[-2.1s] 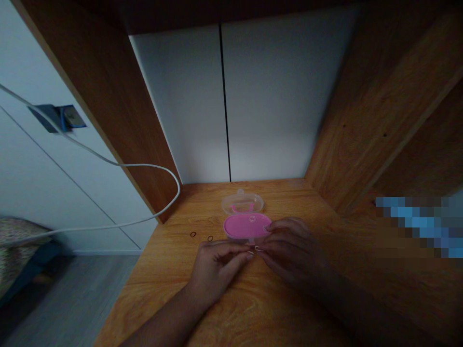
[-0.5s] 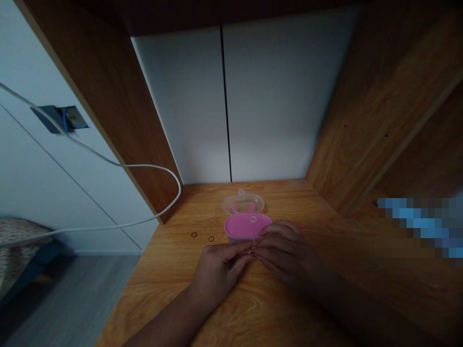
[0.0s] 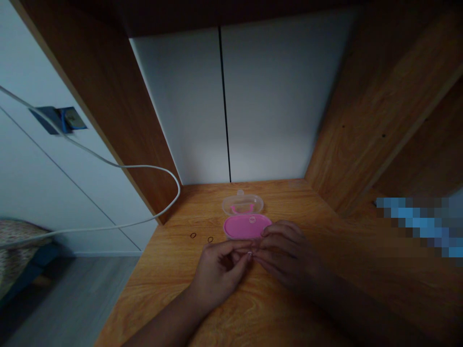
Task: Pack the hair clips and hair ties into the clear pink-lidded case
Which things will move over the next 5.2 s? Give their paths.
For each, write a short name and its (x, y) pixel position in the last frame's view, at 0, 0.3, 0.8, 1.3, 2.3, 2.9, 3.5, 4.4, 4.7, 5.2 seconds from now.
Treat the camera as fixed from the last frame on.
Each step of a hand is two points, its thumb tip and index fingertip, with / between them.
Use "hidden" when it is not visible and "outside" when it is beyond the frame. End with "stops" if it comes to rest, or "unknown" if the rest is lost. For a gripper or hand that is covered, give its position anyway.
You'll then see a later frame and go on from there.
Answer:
clear case with pink tray and handle: (246, 225) (246, 225) (246, 225) (246, 227) (261, 240) (260, 239) (260, 240) (251, 228) stops
small pale hair ties: (250, 254) (252, 253) (259, 241) (269, 223) (258, 234) (259, 234) (258, 235) (246, 222) stops
left hand: (251, 255)/(257, 245) (253, 254)/(257, 244) (242, 250)/(249, 245) (242, 247)/(227, 213) (258, 264)/(250, 228) (255, 265)/(249, 229) (255, 264)/(250, 230) (193, 233)/(195, 225) (199, 229)/(198, 232) (210, 237)/(210, 240)
right hand: (261, 254)/(254, 254) (260, 255)/(255, 254) (264, 243)/(260, 238) (273, 226)/(270, 222) (264, 235)/(260, 232) (265, 235)/(261, 231) (265, 234)/(261, 232) (274, 228)/(265, 220) stops

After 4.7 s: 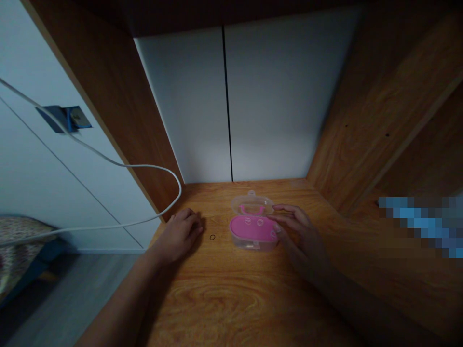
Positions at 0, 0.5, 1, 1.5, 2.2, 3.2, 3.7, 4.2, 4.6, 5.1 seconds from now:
small black hair tie: hidden hidden (239, 239) (255, 253) (256, 252) (249, 244) (245, 241) (249, 246) (254, 249) (256, 255)
small black hair tie: (212, 237) (213, 237) (240, 239) (255, 253) (258, 252) (264, 245) (265, 239) (264, 248) (262, 251) (256, 254)
left hand: (201, 227)/(200, 230) (212, 235)/(212, 238) (236, 236)/(235, 237) (255, 254)/(250, 251) (254, 255)/(256, 249) (247, 246)/(249, 248) (247, 245)/(245, 240) (250, 249)/(250, 242) (252, 252)/(253, 249) (257, 255)/(266, 255)
right hand: (276, 226)/(267, 218) (276, 225)/(267, 219) (266, 247)/(262, 240) (259, 255)/(257, 253) (263, 252)/(261, 251) (267, 247)/(266, 249) (267, 242)/(263, 237) (264, 249)/(264, 246) (263, 251)/(260, 246) (258, 258)/(258, 253)

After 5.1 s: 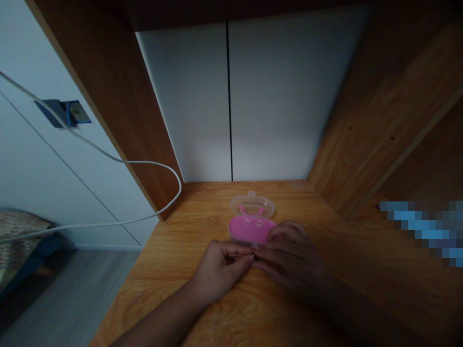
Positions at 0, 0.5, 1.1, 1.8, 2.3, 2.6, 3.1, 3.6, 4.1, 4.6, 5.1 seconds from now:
clear case with pink tray and handle: (252, 227) (252, 227) (252, 227) (252, 227) (252, 227) (252, 227) (260, 236) (260, 237) (257, 233) stops
small black hair tie: (255, 256) (253, 256) (253, 255) (253, 257) (270, 230) (270, 228) (256, 245) (256, 248) (246, 238) stops
small black hair tie: (255, 256) (253, 256) (253, 255) (253, 257) (270, 230) (270, 228) (256, 245) (256, 248) (246, 238) stops
left hand: (256, 257)/(265, 257) (258, 258)/(262, 271) (258, 257)/(264, 266) (259, 258)/(261, 271) (234, 239)/(234, 230) (240, 246)/(229, 211) (251, 261)/(242, 220) (254, 263)/(247, 223) (244, 253)/(234, 214) (243, 250)/(224, 207) (248, 257)/(239, 217)
right hand: (257, 259)/(257, 255) (255, 263)/(255, 255) (256, 261)/(255, 253) (257, 263)/(254, 257) (272, 234)/(272, 232) (271, 230)/(273, 229) (261, 241)/(262, 242) (257, 248)/(255, 242) (266, 240)/(279, 200) (263, 249)/(276, 199) (263, 249)/(258, 231)

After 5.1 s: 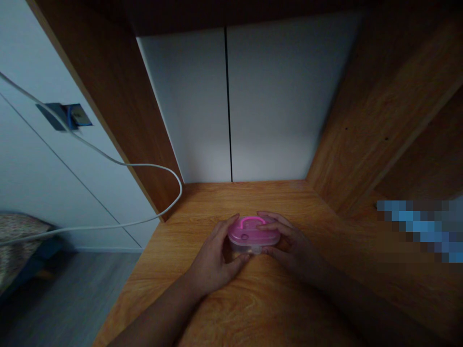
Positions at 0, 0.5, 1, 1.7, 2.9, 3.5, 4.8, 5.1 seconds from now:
clear case with pink tray and handle: (253, 234) (250, 241) (249, 243) (260, 226) (322, 199) stops
left hand: (248, 256)/(239, 217) (255, 263)/(247, 225) (256, 263)/(246, 229) (247, 251)/(231, 210) (235, 242)/(238, 230) (233, 244)/(235, 235) stops
right hand: (263, 248)/(258, 230) (258, 260)/(249, 233) (257, 261)/(248, 232) (266, 240)/(260, 216) (276, 230)/(269, 217) (267, 251)/(258, 237) stops

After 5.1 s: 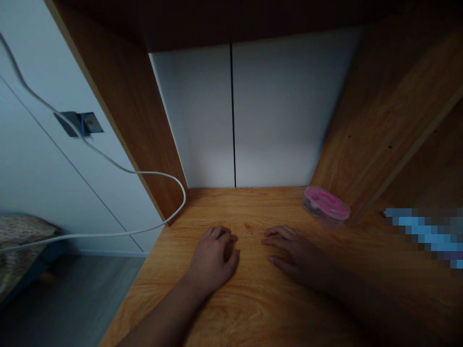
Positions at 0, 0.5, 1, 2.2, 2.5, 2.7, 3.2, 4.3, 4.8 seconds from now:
clear case with pink tray and handle: (326, 206) (326, 206) (326, 206) (326, 206) (326, 206) (326, 206) (326, 206) (321, 203) (285, 212)
right hand: (271, 258)/(262, 244) (272, 259)/(262, 244) (272, 258)/(262, 244) (272, 258)/(262, 244) (271, 258)/(262, 244) (272, 258)/(262, 244) (271, 259)/(261, 244) (322, 211)/(326, 196) (295, 222)/(288, 203)

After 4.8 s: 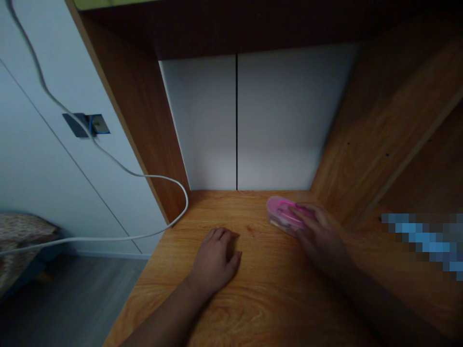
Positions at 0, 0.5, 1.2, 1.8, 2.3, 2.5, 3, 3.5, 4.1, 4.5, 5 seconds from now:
clear case with pink tray and handle: (287, 215) (258, 248) (259, 249) (257, 248) (253, 250) (253, 250) (257, 249) (261, 247) (261, 245) stops
left hand: (239, 252)/(240, 238) (254, 268)/(252, 234) (260, 275)/(252, 234) (261, 272)/(252, 234) (262, 272)/(252, 237) (260, 271)/(252, 239) (257, 270)/(251, 234) (257, 273)/(234, 214) (251, 270)/(238, 218) (252, 268)/(245, 226) (250, 261)/(241, 237)
right hand: (297, 225)/(289, 207) (277, 265)/(260, 245) (273, 264)/(264, 239) (272, 261)/(260, 240) (272, 262)/(254, 241) (272, 264)/(254, 241) (275, 265)/(259, 250) (290, 243)/(279, 233) (274, 256)/(269, 224) (274, 260)/(268, 229) (274, 259)/(269, 229)

